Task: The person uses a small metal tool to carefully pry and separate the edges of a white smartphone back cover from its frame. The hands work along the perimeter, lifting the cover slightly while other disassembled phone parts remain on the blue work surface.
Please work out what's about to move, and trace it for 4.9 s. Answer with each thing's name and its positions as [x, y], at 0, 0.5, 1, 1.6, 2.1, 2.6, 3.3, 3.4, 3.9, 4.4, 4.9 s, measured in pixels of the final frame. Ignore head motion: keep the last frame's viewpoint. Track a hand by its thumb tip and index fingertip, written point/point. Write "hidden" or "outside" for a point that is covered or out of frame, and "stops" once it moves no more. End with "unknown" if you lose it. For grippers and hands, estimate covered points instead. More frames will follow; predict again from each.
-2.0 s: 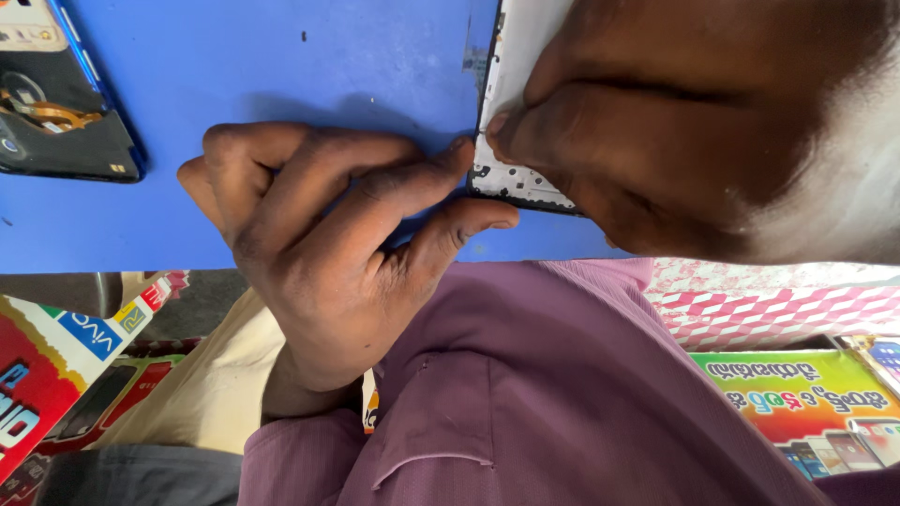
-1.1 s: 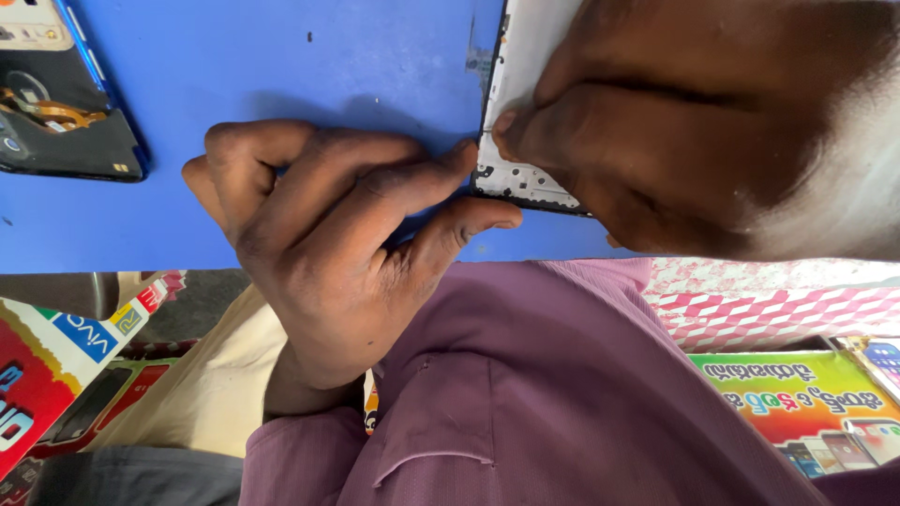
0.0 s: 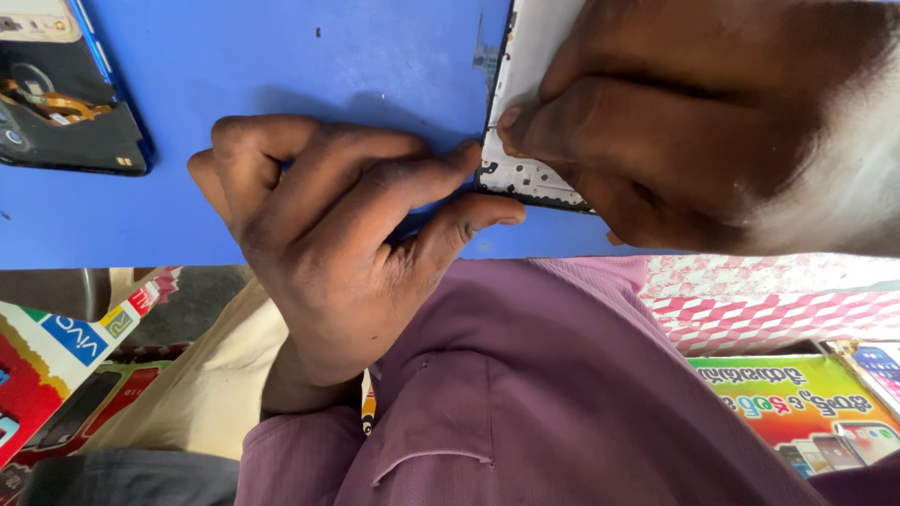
white smartphone frame with black edges: [526, 69] [518, 66] [517, 67] [514, 59] [514, 60] [503, 61] [509, 52] stops
small thin metal pry tool: [494, 128] [486, 137] [484, 136] [480, 144] [481, 130] [473, 145] [477, 147] [479, 146] [483, 135] [484, 135] [480, 145]
right hand: [566, 132]/[530, 130] [566, 147]/[518, 134] [564, 136]/[523, 132] [547, 139]/[501, 143] [561, 145]/[507, 133] [538, 146]/[501, 145] [545, 160]/[496, 149] [539, 158]/[498, 149] [552, 148]/[511, 139] [543, 135]/[508, 135] [561, 181]/[504, 148]

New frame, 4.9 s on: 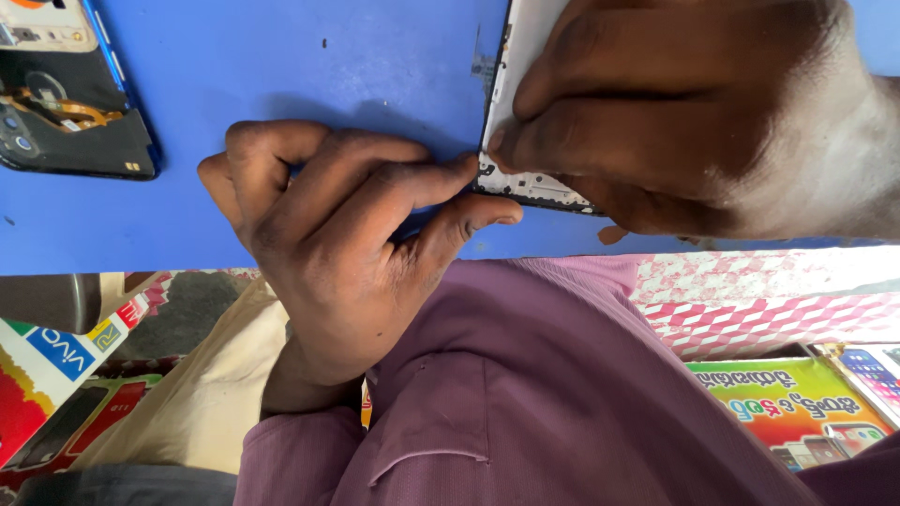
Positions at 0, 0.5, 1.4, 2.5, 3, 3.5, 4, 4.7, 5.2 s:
white smartphone frame with black edges: [515, 67] [515, 65] [534, 58] [511, 125] [512, 117] [507, 115] [502, 110] [509, 32] [509, 32]
small thin metal pry tool: [485, 152] [484, 150] [501, 113] hidden hidden hidden hidden [477, 75] [492, 111]
left hand: [523, 211]/[460, 164] [524, 209]/[457, 164] [524, 205]/[456, 146] [470, 143]/[437, 147] [473, 169]/[444, 157] [472, 201]/[438, 188] [460, 238]/[429, 230] [424, 209]/[380, 242] [519, 191]/[444, 131]
right hand: [562, 186]/[508, 154] [544, 150]/[505, 149] [553, 133]/[536, 106] [533, 68]/[508, 59] [520, 69]/[499, 54] [516, 57]/[491, 53] [524, 57]/[495, 49] [534, 50]/[503, 58] [583, 109]/[532, 109]

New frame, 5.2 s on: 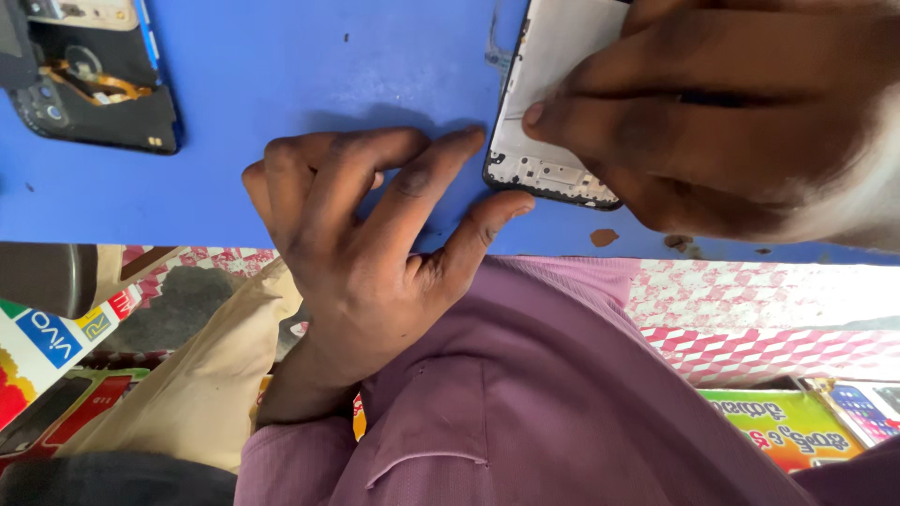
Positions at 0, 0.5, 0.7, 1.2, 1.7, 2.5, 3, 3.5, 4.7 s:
white smartphone frame with black edges: [548, 63] [547, 48] [548, 51] [549, 36] [545, 41] [541, 48] [543, 54] [550, 53] [543, 58]
small thin metal pry tool: [515, 118] [519, 79] [511, 97] [511, 65] [511, 77] [499, 101] [496, 115] [501, 125] [499, 129]
left hand: [534, 198]/[465, 135] [534, 191]/[466, 138] [534, 189]/[465, 135] [528, 182]/[464, 129] [533, 178]/[468, 124] [532, 178]/[464, 126] [535, 176]/[470, 119] [513, 177]/[463, 132] [512, 172]/[464, 144]
right hand: [604, 120]/[555, 118] [590, 96]/[555, 90] [599, 125]/[555, 106] [596, 91]/[558, 79] [583, 95]/[545, 85] [577, 102]/[539, 112] [572, 138]/[526, 134] [578, 119]/[526, 125] [579, 116]/[533, 116]

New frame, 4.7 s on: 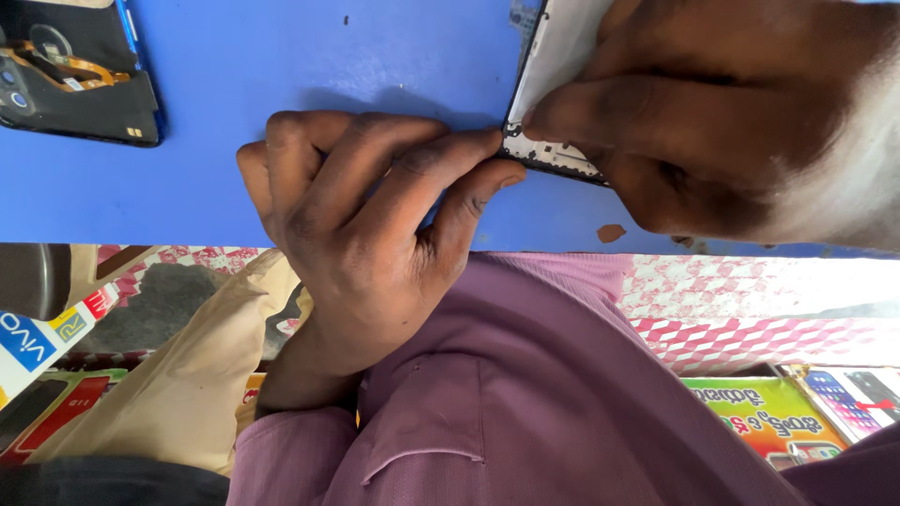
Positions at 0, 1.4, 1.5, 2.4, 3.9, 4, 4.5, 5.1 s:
right hand: [598, 114]/[553, 113] [607, 100]/[546, 112] [611, 101]/[549, 112] [610, 105]/[551, 113] [589, 107]/[530, 112] [589, 114]/[524, 114] [573, 105]/[528, 105] [590, 104]/[542, 99]

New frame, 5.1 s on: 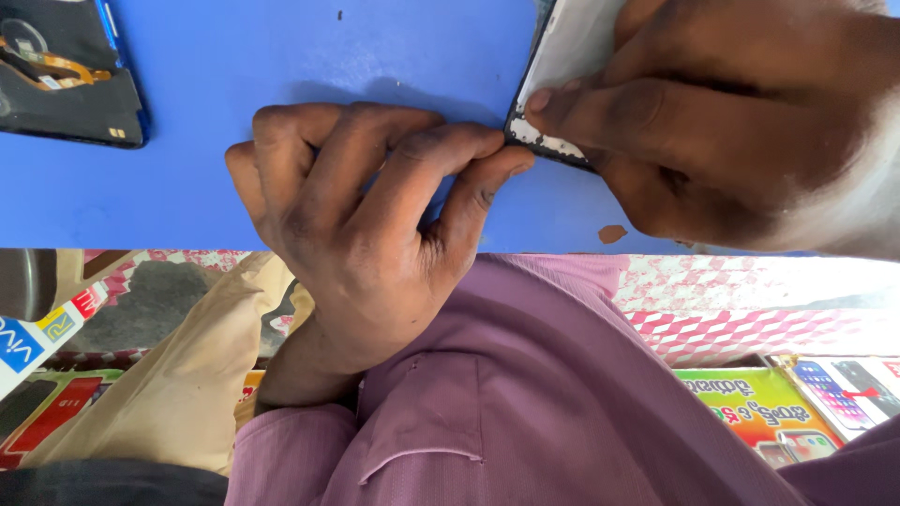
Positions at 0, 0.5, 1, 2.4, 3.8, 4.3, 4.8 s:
white smartphone frame with black edges: [575, 49] [578, 43] [578, 42] [596, 70] [582, 49] [582, 42] [587, 40]
small thin metal pry tool: [520, 110] [524, 94] [521, 105] [523, 72] [528, 128] [532, 114] [531, 116]
left hand: [528, 159]/[480, 134] [541, 152]/[479, 127] [530, 156]/[480, 118] [479, 104]/[467, 95] [490, 181]/[456, 112] [519, 180]/[482, 135] [520, 172]/[477, 152]
right hand: [603, 104]/[556, 99] [602, 84]/[556, 88] [596, 96]/[553, 99] [591, 76]/[577, 69] [610, 112]/[562, 103] [574, 124]/[573, 109] [563, 134]/[586, 126]

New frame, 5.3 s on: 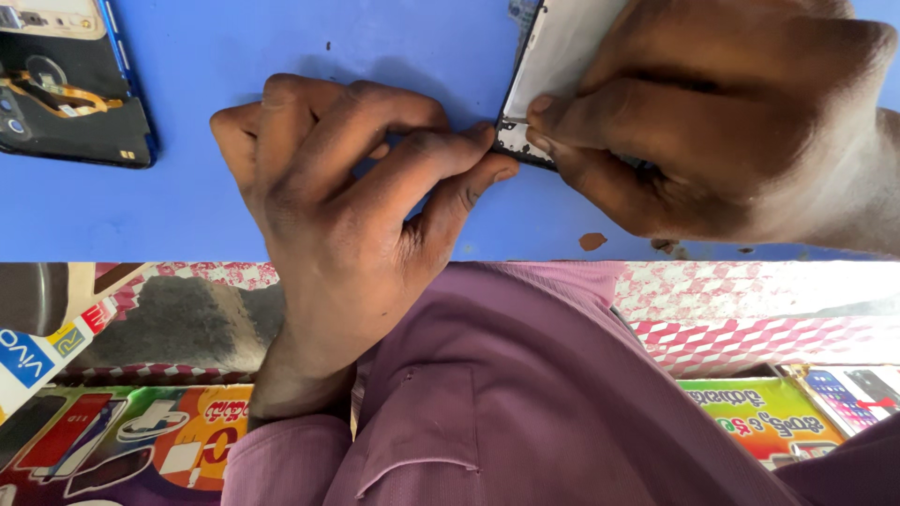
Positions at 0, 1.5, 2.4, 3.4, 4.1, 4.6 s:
small thin metal pry tool: [515, 121] [515, 122] [513, 134] [511, 123] [503, 137] [506, 125]
left hand: [505, 174]/[468, 153] [507, 169]/[467, 160] [504, 164]/[469, 162] [501, 172]/[460, 162] stops
right hand: [557, 129]/[560, 124] [545, 139]/[562, 143] [539, 146]/[555, 143] [538, 142]/[549, 135] [525, 155]/[545, 148] [527, 140]/[558, 136]

